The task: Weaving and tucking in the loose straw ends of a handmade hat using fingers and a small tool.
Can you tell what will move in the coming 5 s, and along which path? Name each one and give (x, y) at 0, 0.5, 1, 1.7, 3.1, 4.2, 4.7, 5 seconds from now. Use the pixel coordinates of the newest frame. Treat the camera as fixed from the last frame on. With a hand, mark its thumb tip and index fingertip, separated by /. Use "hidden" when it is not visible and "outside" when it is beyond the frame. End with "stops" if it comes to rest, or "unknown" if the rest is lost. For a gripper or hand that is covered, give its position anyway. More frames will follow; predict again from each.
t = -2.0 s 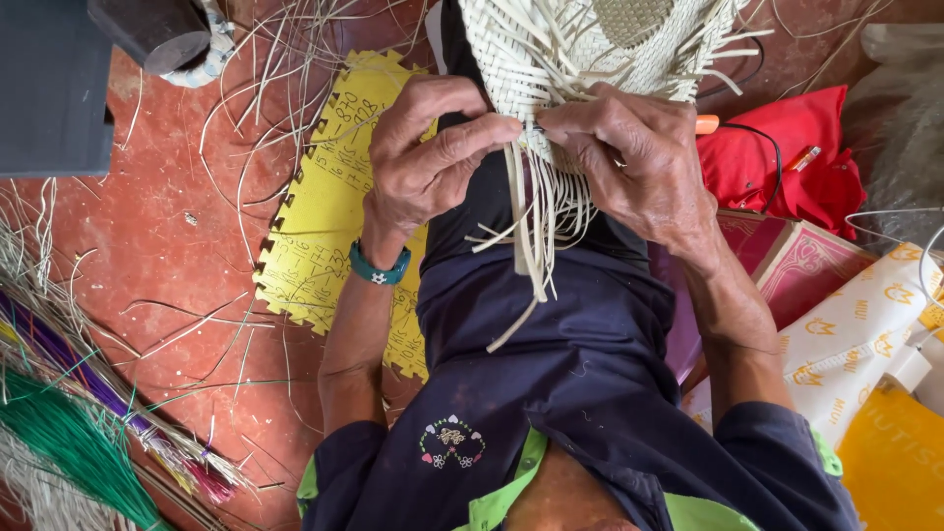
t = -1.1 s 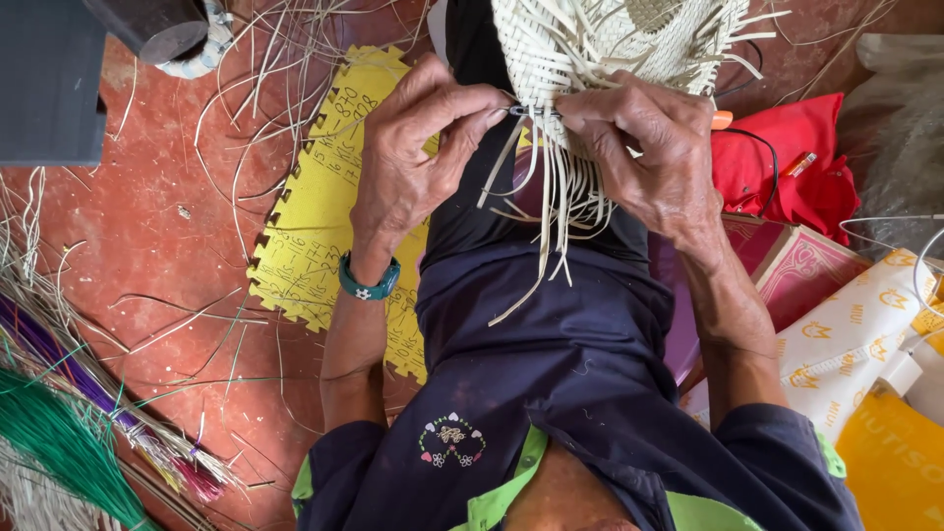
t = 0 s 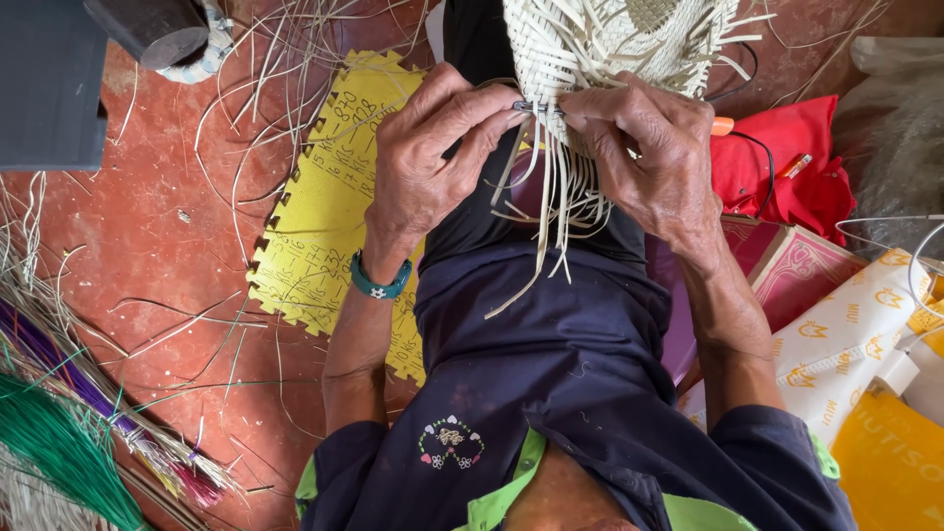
woven straw hat: (617, 38) (611, 37) (614, 40) (612, 48) (627, 5) (625, 25) (610, 28) (601, 34)
small metal tool with orange handle: (624, 117) (630, 125) (642, 131) (634, 145) (610, 96) (605, 110) (606, 106) (594, 126)
left hand: (516, 112)/(517, 92) (536, 96)/(498, 83) (514, 122)/(506, 104) (521, 121)/(523, 109) (490, 85)/(474, 104) (507, 64)/(520, 67) (499, 109)/(496, 71) (471, 91)/(466, 99)
right hand: (580, 101)/(573, 106) (568, 106)/(570, 107) (584, 116)/(552, 101) (605, 147)/(544, 109) (533, 100)/(550, 57) (542, 100)/(544, 76) (542, 105)/(579, 95) (505, 132)/(544, 112)

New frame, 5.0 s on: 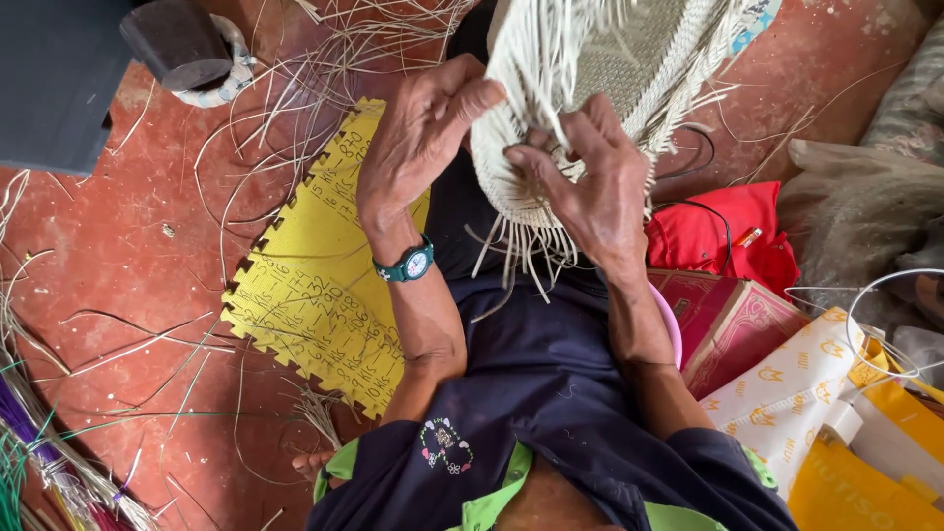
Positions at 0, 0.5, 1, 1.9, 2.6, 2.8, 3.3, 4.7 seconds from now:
woven straw hat: (602, 71) (591, 78) (597, 74) (604, 72) (607, 69) (612, 75) (577, 87) (590, 84)
small metal tool with orange handle: (591, 147) (575, 171) (579, 155) hidden hidden hidden (777, 76) hidden
left hand: (500, 95)/(487, 113) (478, 51)/(474, 82) (495, 61)/(483, 88) (512, 47)/(523, 62) (523, 40)/(513, 87) (495, 39)/(502, 75) (368, 22)/(361, 3) (416, 26)/(419, 2)
right hand: (515, 147)/(548, 134) (513, 154)/(512, 133) (507, 147)/(542, 125) (518, 140)/(536, 149) (526, 138)/(555, 155) (518, 144)/(536, 143) (727, 52)/(744, 44) (532, 100)/(524, 86)

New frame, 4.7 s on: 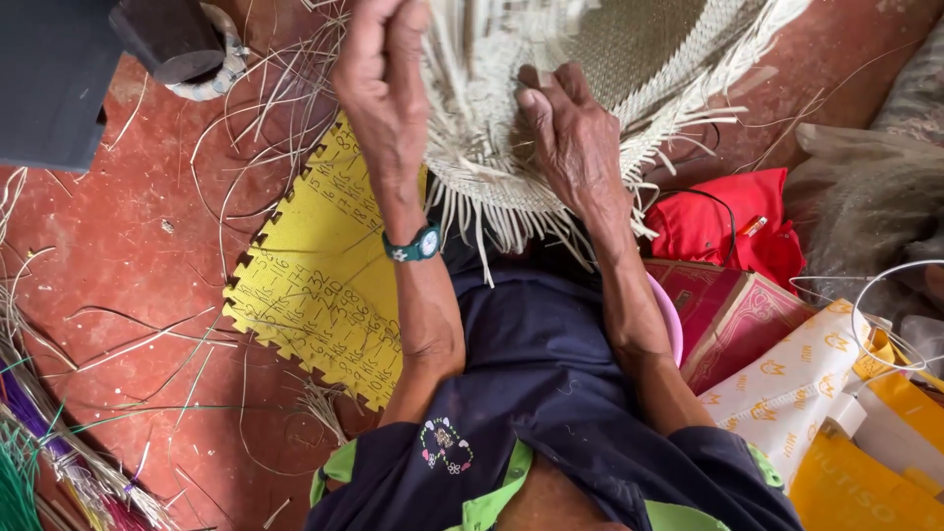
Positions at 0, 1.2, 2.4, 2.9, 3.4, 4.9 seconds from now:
small metal tool with orange handle: hidden (609, 64) (580, 182) (580, 137) hidden (590, 155)
left hand: (406, 19)/outside (484, 187)/(448, 196) (473, 138)/(465, 126) (482, 136)/(469, 161) (483, 144)/(466, 161) (494, 134)/(484, 156)
right hand: (530, 94)/(522, 77) (613, 75)/(587, 54) (546, 183)/(505, 165) (530, 121)/(540, 114) (620, 112)/(601, 87) (544, 159)/(521, 132)

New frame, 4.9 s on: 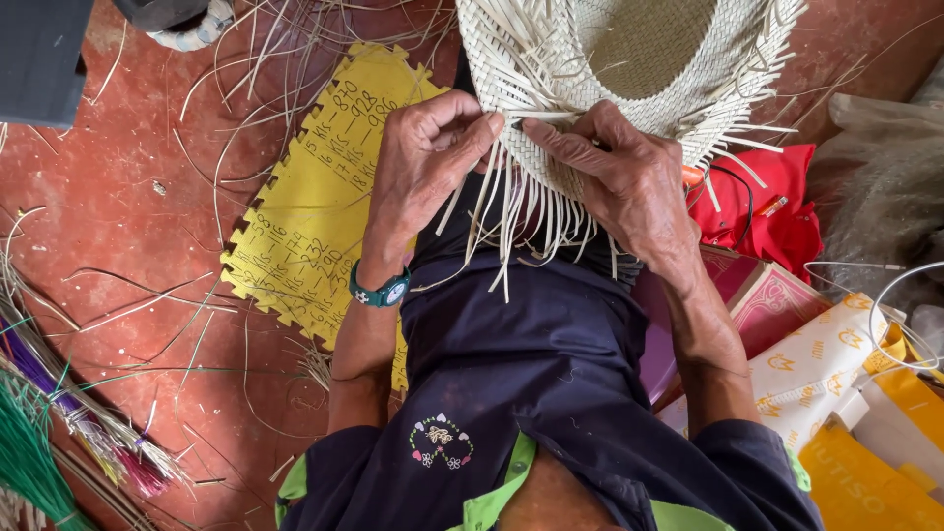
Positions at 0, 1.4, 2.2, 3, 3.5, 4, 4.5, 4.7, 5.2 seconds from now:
woven straw hat: (627, 62) (625, 69) (626, 74) stops
left hand: (501, 123)/(489, 146) (506, 121)/(486, 150) (504, 136)/(499, 144) (498, 133)/(487, 152) (515, 154)/(523, 127) (510, 160)/(475, 163) (496, 154)/(488, 160) (506, 152)/(499, 156) (504, 148)/(495, 160)
right hand: (555, 150)/(531, 121) (577, 141)/(534, 125) (547, 151)/(529, 130) (560, 135)/(541, 140) (565, 130)/(541, 137) (558, 139)/(534, 145) (547, 138)/(542, 132) (563, 140)/(537, 127) (554, 152)/(530, 130)

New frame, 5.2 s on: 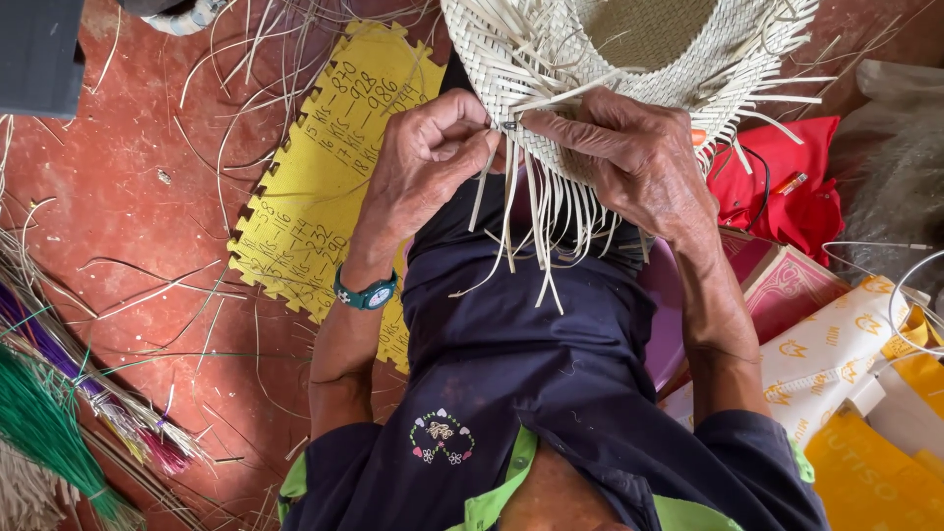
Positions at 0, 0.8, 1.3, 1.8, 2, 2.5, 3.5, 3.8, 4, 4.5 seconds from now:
woven straw hat: (622, 59) (624, 57) (633, 62) (607, 71) (610, 77) (616, 77) (613, 83) (619, 84) (622, 83) (613, 82)
small metal tool with orange handle: (605, 130) (605, 126) (612, 148) (606, 152) (604, 153) (598, 157) (609, 163) (611, 157) (621, 162) (597, 150)
left hand: (499, 138)/(490, 151) (502, 126)/(479, 152) (486, 148)/(497, 120) (464, 119)/(453, 148) (472, 127)/(472, 131) (490, 143)/(478, 159) (493, 145)/(457, 178) (492, 154)/(462, 173) (498, 149)/(475, 172) (497, 147)/(488, 158)
right hand: (554, 140)/(526, 119) (584, 121)/(531, 111) (555, 146)/(523, 118) (623, 185)/(598, 173) (607, 209)/(611, 228) (536, 163)/(533, 120) (567, 166)/(517, 138) (554, 170)/(519, 142) (542, 173)/(517, 136) (570, 140)/(535, 143)

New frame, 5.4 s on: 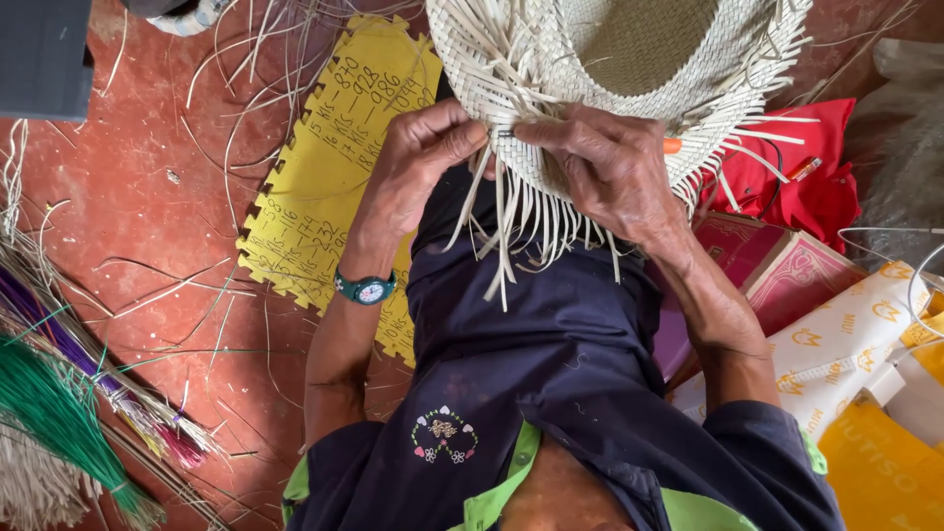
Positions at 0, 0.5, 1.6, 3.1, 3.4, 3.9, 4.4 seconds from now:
small metal tool with orange handle: (590, 139) (591, 133) (596, 168) (586, 162) (573, 158) (592, 161) (591, 157)
left hand: (484, 134)/(486, 149) (476, 142)/(464, 157) (474, 148)/(471, 160) (429, 176)/(449, 165) (474, 129)/(477, 111) (497, 166)/(502, 146) (508, 248)/(519, 239)
right hand: (563, 127)/(526, 131) (572, 124)/(521, 120) (564, 156)/(519, 132) (528, 151)/(519, 140) (536, 146)/(524, 139) (541, 142)/(527, 135) (539, 139)/(522, 134)

